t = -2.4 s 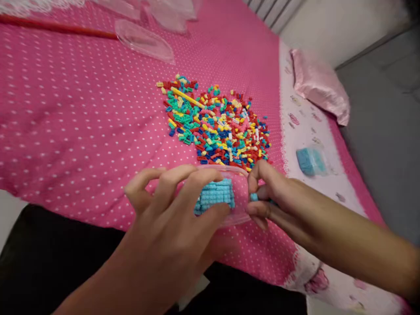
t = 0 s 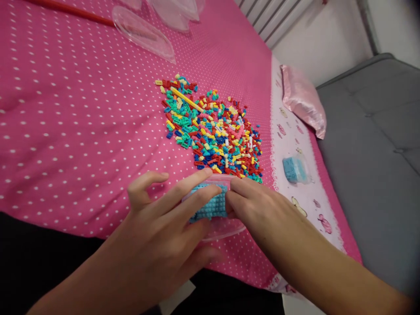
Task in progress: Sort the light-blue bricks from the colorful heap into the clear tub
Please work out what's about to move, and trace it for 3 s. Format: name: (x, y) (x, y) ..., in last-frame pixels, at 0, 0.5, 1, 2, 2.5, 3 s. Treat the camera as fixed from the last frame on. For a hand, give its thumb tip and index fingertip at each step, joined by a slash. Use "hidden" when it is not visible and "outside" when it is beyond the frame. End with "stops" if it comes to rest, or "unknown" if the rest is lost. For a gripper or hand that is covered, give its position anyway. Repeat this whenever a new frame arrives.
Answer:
left hand: (218, 235)/(221, 222) (216, 231)/(210, 223) (218, 234)/(209, 230) (226, 234)/(229, 214) outside/(276, 309) outside
right hand: (234, 200)/(227, 209) (230, 201)/(219, 206) (233, 200)/(227, 205) (305, 179)/(255, 207) outside/(261, 250) outside/(206, 304)

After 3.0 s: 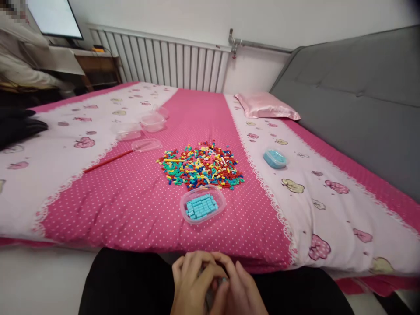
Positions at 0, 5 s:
right hand: (236, 255)/(214, 257) (223, 210)/(226, 216)

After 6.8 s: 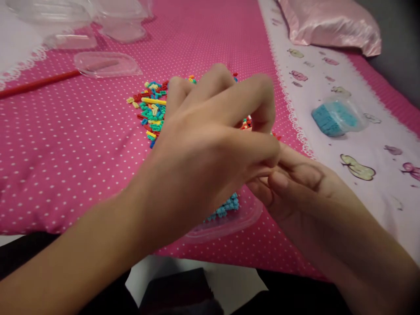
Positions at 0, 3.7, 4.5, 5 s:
handful of light-blue bricks: hidden hidden (276, 161) (258, 176)
left hand: (272, 152)/(254, 165) (234, 194)/(230, 205) (230, 197)/(220, 205) (222, 192)/(220, 198)

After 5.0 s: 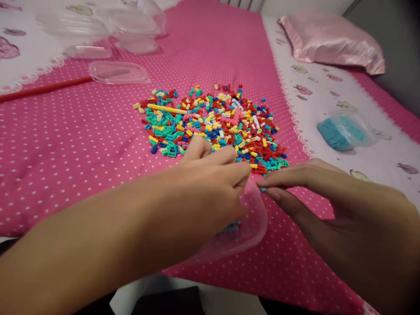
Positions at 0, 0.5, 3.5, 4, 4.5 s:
right hand: (270, 190)/(261, 189) (265, 198)/(256, 197) unknown

